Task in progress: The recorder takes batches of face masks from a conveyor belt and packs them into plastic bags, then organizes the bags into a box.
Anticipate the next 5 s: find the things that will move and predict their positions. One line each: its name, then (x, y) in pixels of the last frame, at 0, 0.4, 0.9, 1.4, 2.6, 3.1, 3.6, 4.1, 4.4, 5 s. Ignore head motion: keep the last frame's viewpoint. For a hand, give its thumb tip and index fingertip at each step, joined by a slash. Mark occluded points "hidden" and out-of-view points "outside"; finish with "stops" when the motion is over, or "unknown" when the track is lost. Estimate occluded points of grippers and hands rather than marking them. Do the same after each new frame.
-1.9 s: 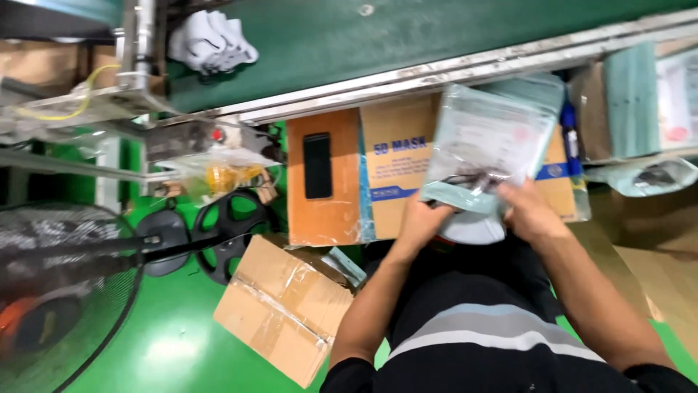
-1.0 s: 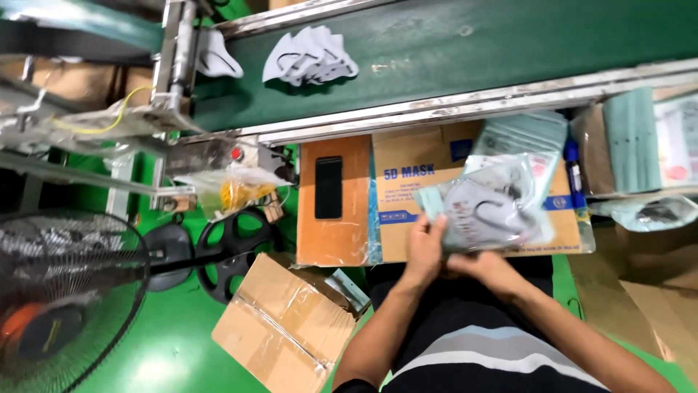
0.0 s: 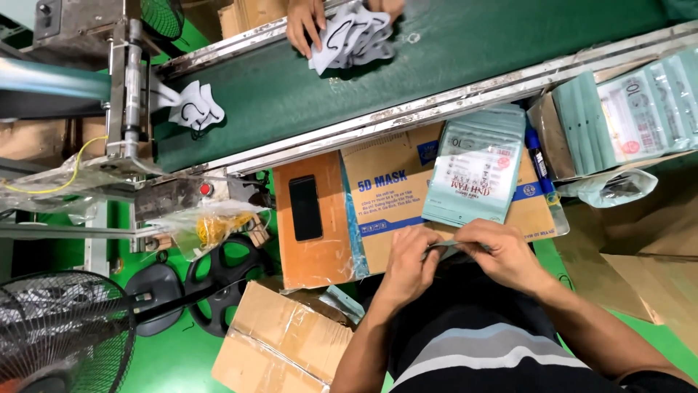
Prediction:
left hand: (438, 252)/(438, 245) (433, 251)/(438, 241) (428, 250)/(426, 244) (417, 246)/(410, 242) (357, 218)/(353, 221) (358, 218)/(355, 220) (449, 261)/(446, 261) (429, 209)/(426, 207) (399, 247)/(399, 241) (432, 241)/(429, 229)
right hand: (461, 247)/(457, 241) (467, 241)/(463, 235) (466, 235)/(463, 231) (468, 214)/(467, 207) (426, 69)/(422, 66) (424, 70)/(419, 67) (416, 72)/(416, 67) (396, 86)/(400, 71) (406, 75)/(411, 59) (403, 79)/(411, 58)

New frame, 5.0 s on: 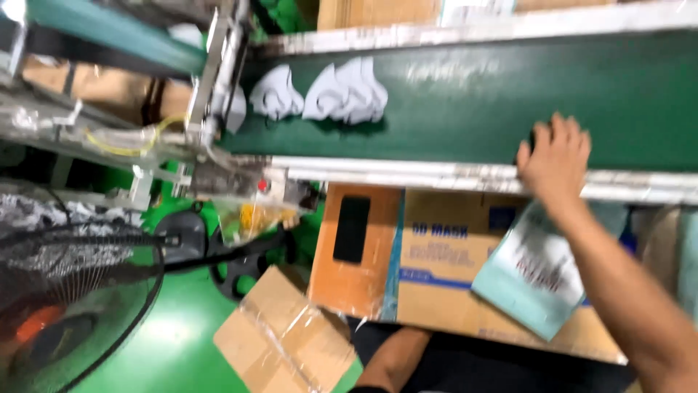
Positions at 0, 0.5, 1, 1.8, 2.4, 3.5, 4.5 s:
stack of white face masks: (346, 93) (346, 93) (346, 93) (357, 110) (480, 301) (460, 302) (451, 297)
left hand: (488, 323)/(486, 305) (498, 327)/(493, 305) (515, 387)/(494, 380) (367, 127)/(366, 89) (461, 295)/(474, 279) (257, 114)/(256, 118) (419, 321)/(428, 307)
right hand: (524, 143)/(542, 124) (539, 140)/(553, 124) (533, 154)/(545, 140) (535, 159)/(544, 148) (465, 285)/(468, 258) (472, 307)/(469, 288) (482, 278)/(456, 268)

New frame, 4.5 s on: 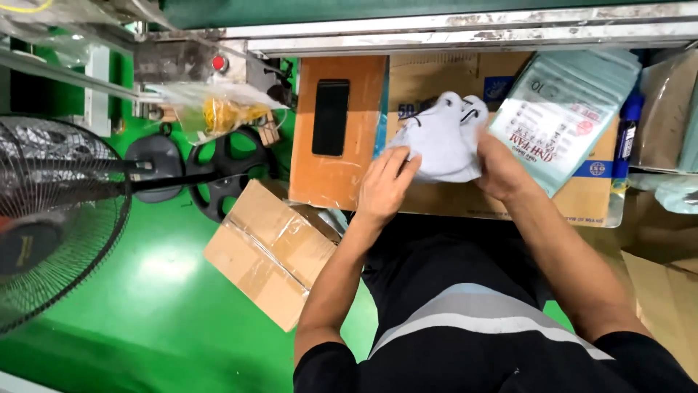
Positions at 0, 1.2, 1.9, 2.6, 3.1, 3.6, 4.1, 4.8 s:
teal and clear plastic mask bag: (554, 126) (554, 126) (567, 116) (513, 88) (577, 78) (518, 144) (508, 177) (504, 183)
stack of white face masks: (442, 142) (403, 132) (510, 137) (482, 161) (509, 154) (526, 147) hidden hidden
left hand: (407, 175)/(417, 157) (397, 136)/(384, 117) (494, 135)/(477, 93) (469, 159)/(464, 143) (479, 167)/(481, 159) (453, 144)/(461, 135) (478, 177)/(473, 136) (479, 180)/(479, 165)
right hand: (476, 128)/(448, 126) (454, 172)/(469, 136) (528, 177)/(532, 163) (495, 163)/(502, 160) (525, 143)/(530, 122) (459, 206)/(452, 201) (519, 170)/(520, 160) (513, 171)/(512, 165)

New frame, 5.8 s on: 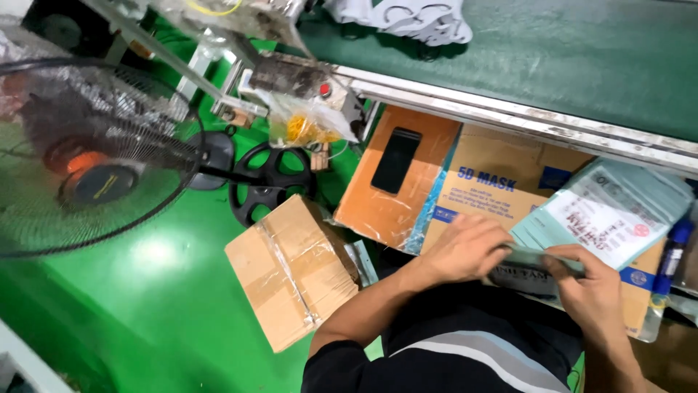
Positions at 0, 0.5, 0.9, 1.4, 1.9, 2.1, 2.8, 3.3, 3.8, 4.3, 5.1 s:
teal and clear plastic mask bag: (529, 273) (648, 152) outside hidden hidden hidden hidden hidden hidden hidden hidden
teal and clear plastic mask bag: (600, 222) (600, 222) (600, 222) (600, 222) (600, 222) (600, 222) (600, 222) (600, 222) (645, 210) (623, 227) (623, 239)
stack of white face masks: (420, 20) (420, 20) (436, 37) (511, 195) (461, 190) (460, 189) (518, 206) (493, 226) (527, 267) (539, 277) (579, 245)
left hand: (505, 257)/(510, 248) (474, 112)/(454, 83) (451, 64)/(456, 19) (490, 203)/(531, 195) (453, 216)/(444, 164) (454, 208)/(450, 182) (508, 214)/(507, 212) (476, 222)/(480, 216) (523, 253)/(519, 251) (516, 253)/(517, 242) (514, 226)/(528, 236)
right hand: (544, 261)/(544, 256) outside outside (524, 230)/(558, 202) (457, 216)/(487, 169) (455, 224)/(495, 172) (563, 257)/(590, 232) (584, 260)/(587, 251) (601, 249)/(610, 248) (570, 261)/(593, 239) (538, 255)/(534, 244)

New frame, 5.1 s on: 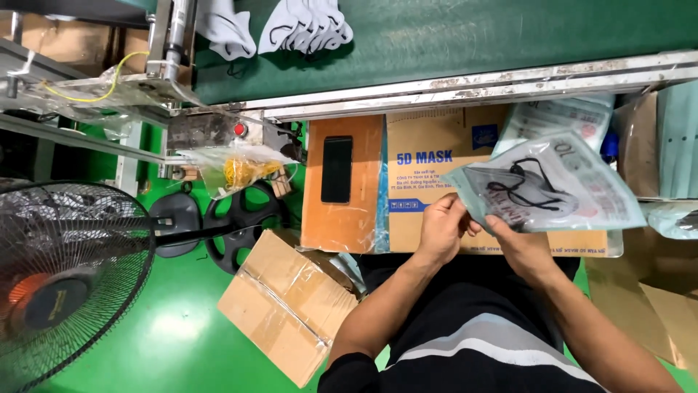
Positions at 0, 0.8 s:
teal and clear plastic mask bag: (542, 186) (494, 245)
left hand: (462, 197)/(478, 201) (483, 252)/(475, 218)
right hand: (491, 218)/(485, 207) (509, 233)/(509, 221)

